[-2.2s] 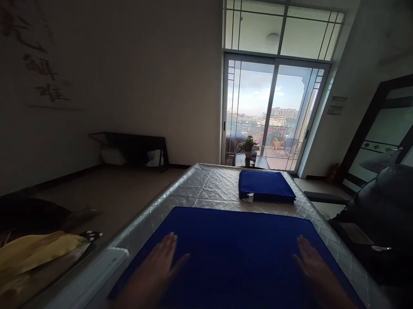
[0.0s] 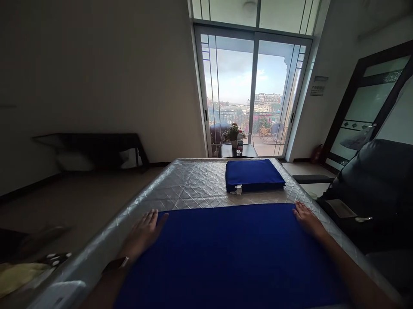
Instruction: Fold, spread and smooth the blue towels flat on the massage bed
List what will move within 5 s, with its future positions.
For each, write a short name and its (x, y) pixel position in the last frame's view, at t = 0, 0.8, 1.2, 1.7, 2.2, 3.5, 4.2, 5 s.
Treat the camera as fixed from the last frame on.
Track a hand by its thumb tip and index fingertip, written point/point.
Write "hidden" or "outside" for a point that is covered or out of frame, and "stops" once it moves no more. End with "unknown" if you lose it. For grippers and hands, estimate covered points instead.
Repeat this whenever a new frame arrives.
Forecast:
left hand: (165, 218)/(155, 211) (167, 215)/(160, 207) (235, 223)/(234, 212) (234, 221)/(230, 210) (194, 218)/(193, 208) (172, 219)/(169, 208) (172, 219)/(173, 210) (167, 219)/(164, 210)
right hand: (294, 211)/(295, 203) (297, 212)/(295, 202) (241, 222)/(237, 209) (237, 220)/(240, 208) (281, 215)/(280, 205) (293, 212)/(294, 204) stops

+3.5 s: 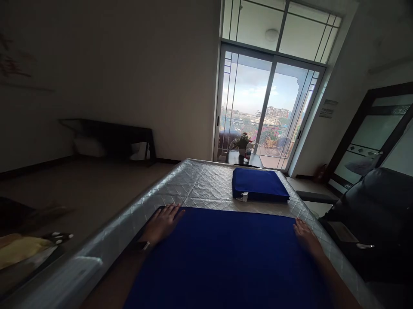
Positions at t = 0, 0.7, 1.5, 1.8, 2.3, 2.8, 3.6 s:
left hand: (181, 215)/(179, 205) (181, 215)/(182, 207) (177, 215)/(174, 206) (203, 213)/(203, 206) (240, 226)/(243, 216) (208, 219)/(208, 211) (171, 216)/(171, 207)
right hand: (296, 227)/(296, 220) (297, 227)/(297, 220) (298, 227)/(298, 219) (280, 224)/(278, 215) (238, 226)/(238, 213) (267, 224)/(267, 214) (296, 226)/(297, 218)

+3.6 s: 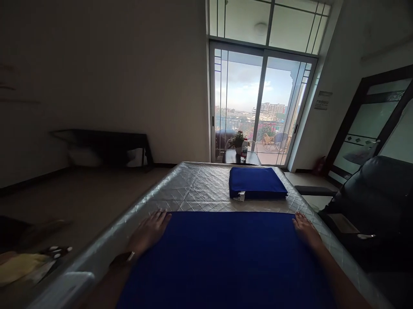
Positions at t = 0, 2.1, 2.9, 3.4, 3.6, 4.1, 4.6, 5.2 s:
blue towel: (227, 252) (227, 243) stops
left hand: (166, 221)/(167, 212) (204, 217)/(205, 212) (234, 228)/(236, 218) (183, 223)/(178, 212) (167, 223)/(161, 212) (168, 221)/(160, 212) (205, 222)/(201, 212) (240, 228)/(236, 217)
right hand: (295, 221)/(296, 214) (267, 221)/(263, 210) (234, 228)/(235, 215) (288, 227)/(288, 217) (296, 225)/(296, 217) (295, 225)/(296, 216) (279, 224)/(275, 212) (236, 230)/(236, 217)

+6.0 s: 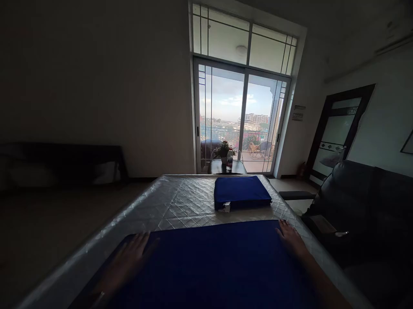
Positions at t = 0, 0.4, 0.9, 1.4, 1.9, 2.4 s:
left hand: (152, 250)/(152, 235) (155, 244)/(147, 231) (223, 241)/(219, 230) (218, 243)/(211, 230) (152, 245)/(142, 232) unknown
right hand: (278, 229)/(278, 223) (278, 230)/(279, 221) (217, 243)/(218, 229) (230, 238)/(233, 226) (278, 229)/(280, 220) (280, 230)/(279, 221)

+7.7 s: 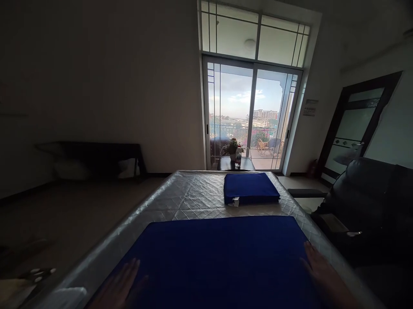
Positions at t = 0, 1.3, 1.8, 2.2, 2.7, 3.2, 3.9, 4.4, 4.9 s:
left hand: (131, 290)/(145, 261) (155, 255)/(158, 239) (178, 244)/(173, 230) (234, 231)/(231, 222) (177, 231)/(176, 221) (166, 228)/(159, 221) (165, 231)/(159, 222) (165, 232)/(161, 223) (166, 231)/(158, 222)
right hand: (305, 263)/(305, 247) (288, 236)/(289, 225) (287, 231)/(286, 220) (228, 235)/(228, 222) (284, 228)/(283, 219) (288, 226)/(290, 218) stops

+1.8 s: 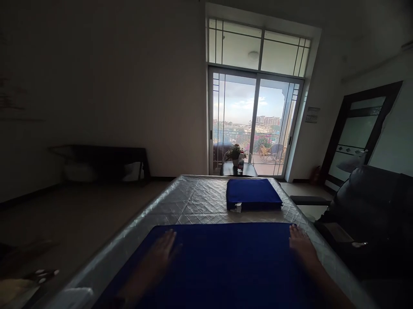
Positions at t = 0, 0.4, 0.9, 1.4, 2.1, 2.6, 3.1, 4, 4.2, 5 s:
left hand: (181, 247)/(177, 234) (236, 236)/(234, 227) (180, 234)/(179, 225) (170, 231)/(163, 224) (169, 235)/(163, 226) (169, 235)/(165, 226) (169, 234)/(162, 226) (196, 237)/(194, 226) (170, 238)/(170, 227) (233, 236)/(229, 225)
right hand: (289, 238)/(288, 227) (231, 240)/(230, 227) (286, 235)/(285, 226) (290, 233)/(292, 225) (291, 233)/(292, 225) (292, 233)/(292, 224) (292, 234)/(290, 225) (291, 233)/(291, 225) (293, 234)/(290, 227) (231, 236)/(230, 225)

